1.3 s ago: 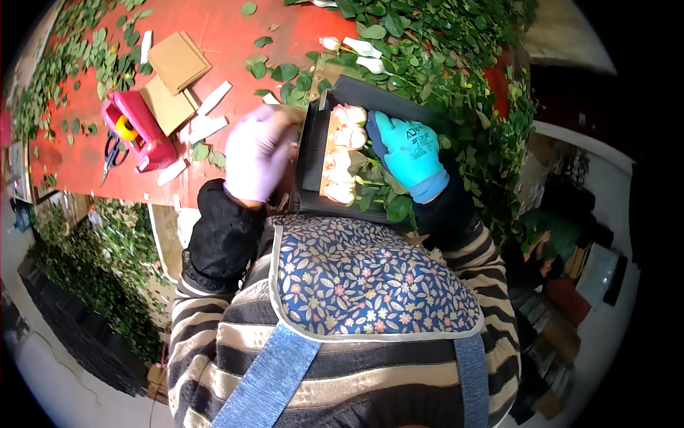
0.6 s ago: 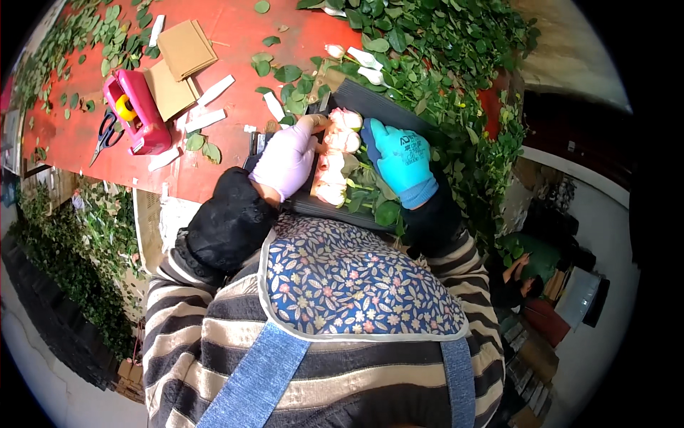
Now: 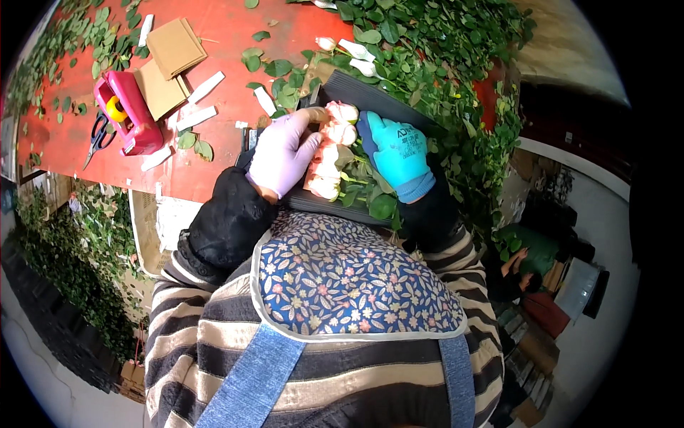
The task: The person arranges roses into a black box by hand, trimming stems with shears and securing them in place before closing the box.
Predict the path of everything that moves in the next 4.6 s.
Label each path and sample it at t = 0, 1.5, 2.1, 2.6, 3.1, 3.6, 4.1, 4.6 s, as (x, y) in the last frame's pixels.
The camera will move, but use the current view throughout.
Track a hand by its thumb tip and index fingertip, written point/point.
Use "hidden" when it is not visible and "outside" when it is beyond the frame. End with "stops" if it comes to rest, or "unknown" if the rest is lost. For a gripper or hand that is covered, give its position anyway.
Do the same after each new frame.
bunch of pink roses: (337, 152) (335, 152) (336, 149) (338, 145) (347, 153) (353, 151) (345, 144) (349, 136)
left hand: (311, 131)/(322, 114) (330, 151)/(347, 121) (322, 157)/(349, 118) (312, 178)/(346, 117) (307, 177)/(347, 116) (324, 167)/(349, 119) (310, 161)/(340, 115) (315, 157)/(339, 110)
right hand: (368, 132)/(371, 126) (347, 173)/(348, 166) (344, 184)/(344, 178) (343, 181)/(336, 174) (380, 124)/(360, 122) (503, 119)/(474, 91) (424, 200)/(430, 195) (420, 169)/(423, 166)

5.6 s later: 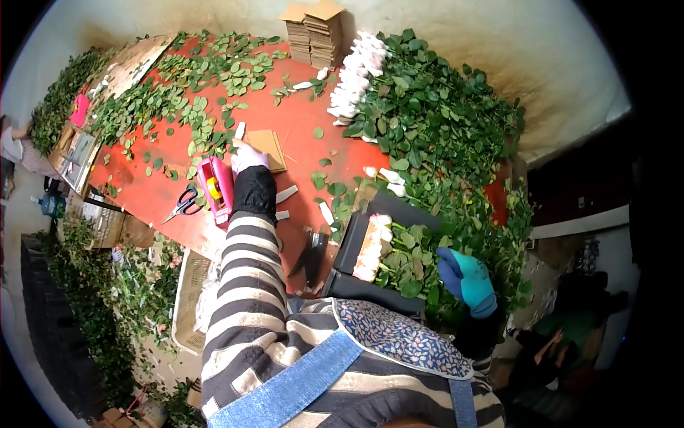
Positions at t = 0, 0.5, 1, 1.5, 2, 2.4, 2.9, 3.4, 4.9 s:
brown cardboard piece: (262, 148) (253, 169) (390, 233) (421, 269) (328, 267) (364, 307) (368, 309) (369, 307) (346, 239)
left hand: (267, 152)/(234, 139) (245, 173)/(235, 169) (370, 230)/(370, 220) (376, 286)/(380, 282) (331, 245)/(344, 241) (379, 293)/(383, 274) (379, 294)/(375, 282) (381, 291)/(381, 267) (324, 220)/(328, 212)
right hand: (447, 268)/(442, 253) (437, 270)/(438, 253) (424, 259)/(419, 238) (439, 260)/(430, 249) (410, 257)/(407, 245) (395, 258)/(400, 250) (394, 260)/(400, 257) (392, 265)/(396, 261) (392, 256)/(395, 256)

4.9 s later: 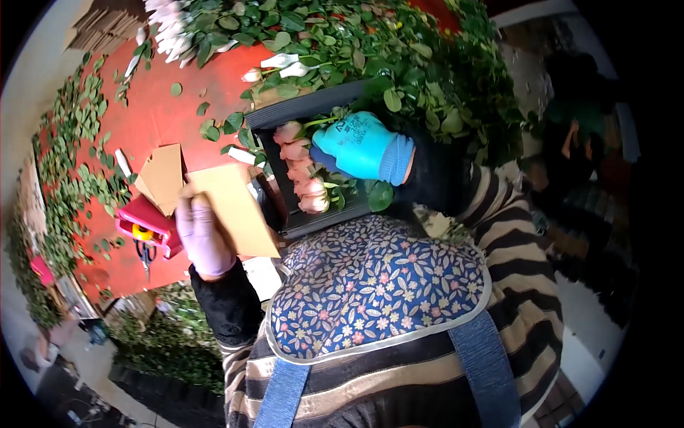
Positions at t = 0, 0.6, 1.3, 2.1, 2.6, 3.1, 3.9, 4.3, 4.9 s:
bunch of pink roses: (306, 168) (278, 128) hidden hidden hidden hidden hidden hidden hidden
black corrugated wrapper: (305, 110) (305, 110) (305, 110) (302, 201) (299, 175) (298, 160) (311, 143) (311, 133) (321, 121)
brown cardboard piece: (235, 209) (299, 164) (292, 167) (280, 149) (285, 135) (277, 119) (260, 120) (266, 112) (275, 107)
left hand: (212, 195)/(213, 180) (281, 154)/(271, 158) (285, 159)/(273, 143) (282, 160)/(265, 131) (281, 148)/(266, 130) (280, 137)/(260, 128) (287, 175)/(274, 142) (295, 169)/(280, 133) (316, 146)/(285, 108)
right hand: (328, 155)/(334, 151) (312, 145)/(317, 147) (313, 180)/(303, 143) (349, 188)/(327, 179) (329, 160)/(331, 151) (307, 130)/(315, 124) (345, 147)/(351, 123) (376, 77)/(379, 76) (282, 96)/(285, 76)

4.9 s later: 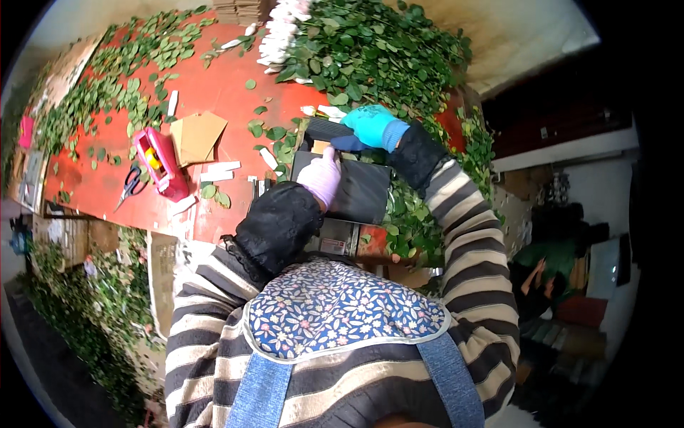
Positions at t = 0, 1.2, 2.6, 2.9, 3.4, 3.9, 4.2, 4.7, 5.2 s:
black corrugated wrapper: (351, 180) (326, 181) (321, 168) (331, 179) (343, 179) (352, 184) stops
black stapler: (261, 188) (261, 188) (261, 188) (261, 188) (266, 184) (304, 175) (292, 167) (313, 170) (306, 157)
left hand: (333, 198)/(327, 154) (299, 162)/(298, 163) (286, 160)/(288, 166) (256, 203)/(234, 191) (254, 218)/(260, 207) (256, 197)/(273, 184) (239, 183)/(267, 166) (256, 181)/(276, 171) (255, 169)/(278, 161)
right hand: (335, 142)/(345, 129) (349, 171)/(350, 168) (290, 212)/(299, 168) (315, 212)/(320, 172) (336, 204)/(329, 175) (337, 212)/(333, 181) (330, 223)/(327, 187) (327, 222)/(327, 186) (327, 215)/(318, 184)

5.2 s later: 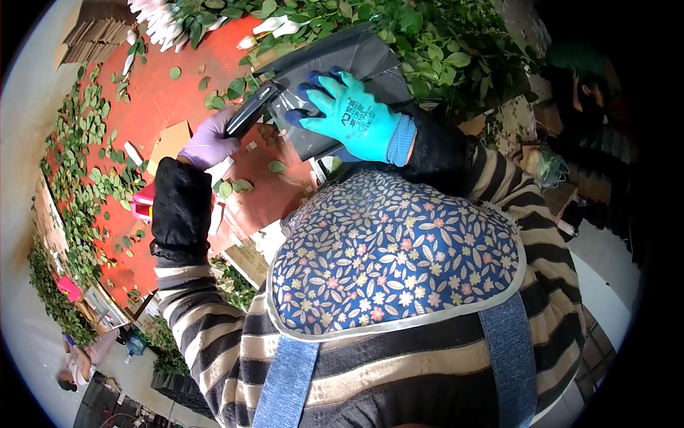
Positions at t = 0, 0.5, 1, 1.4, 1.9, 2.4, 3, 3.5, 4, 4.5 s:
black stapler: (250, 111) (240, 133) (244, 136) (249, 131) (256, 129) (261, 111) (271, 127) (271, 128) (227, 166) (239, 207)
left hand: (235, 146)/(249, 122) (231, 168)/(246, 138) (237, 170)/(247, 137) (238, 165)/(246, 134) (234, 158)/(241, 127) (238, 144)/(251, 114) (246, 156)/(268, 132) (260, 156)/(263, 139) (247, 177)/(252, 149) (281, 177)/(269, 148)
right hand: (328, 136)/(295, 115) (338, 128)/(298, 101) (335, 132)/(301, 107) (326, 133)/(300, 115) (324, 143)/(292, 110) (324, 145)/(294, 111) (338, 151)/(303, 135) (338, 148)/(308, 125) (381, 52)/(366, 40) (371, 30)/(361, 31)

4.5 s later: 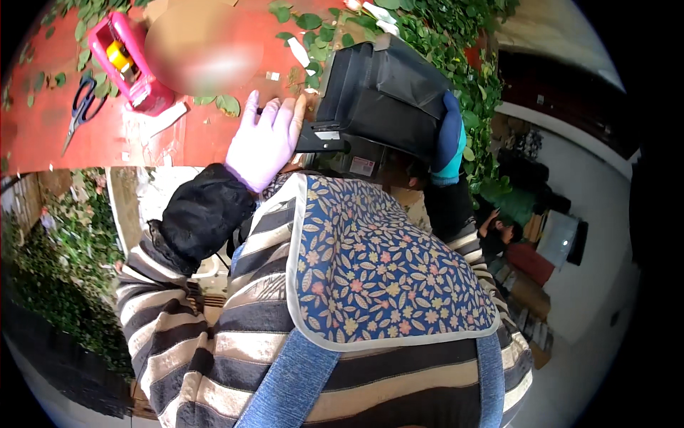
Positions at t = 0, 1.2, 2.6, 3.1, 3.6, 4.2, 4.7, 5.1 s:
black corrugated wrapper: (383, 96) (394, 95) (370, 169) (387, 174) (379, 163) (392, 162) (390, 158) (380, 161)
black stapler: (310, 137) (338, 118) (264, 127) (400, 128) (409, 139) (438, 198) (438, 185) (421, 178)
left hand: (281, 131)/(301, 96) (317, 95)/(321, 87) (283, 143)/(272, 149) (402, 161)/(402, 129) (402, 180)/(417, 129) (371, 199)/(404, 162) (367, 202)/(399, 165) (360, 207)/(385, 164)
right hand: (450, 98)/(434, 88) (446, 109)/(446, 95) (426, 188)/(434, 169) (418, 177)/(434, 162) (398, 163)/(420, 137) (440, 222)/(434, 200) (443, 206)/(437, 199) (423, 201)/(423, 189)

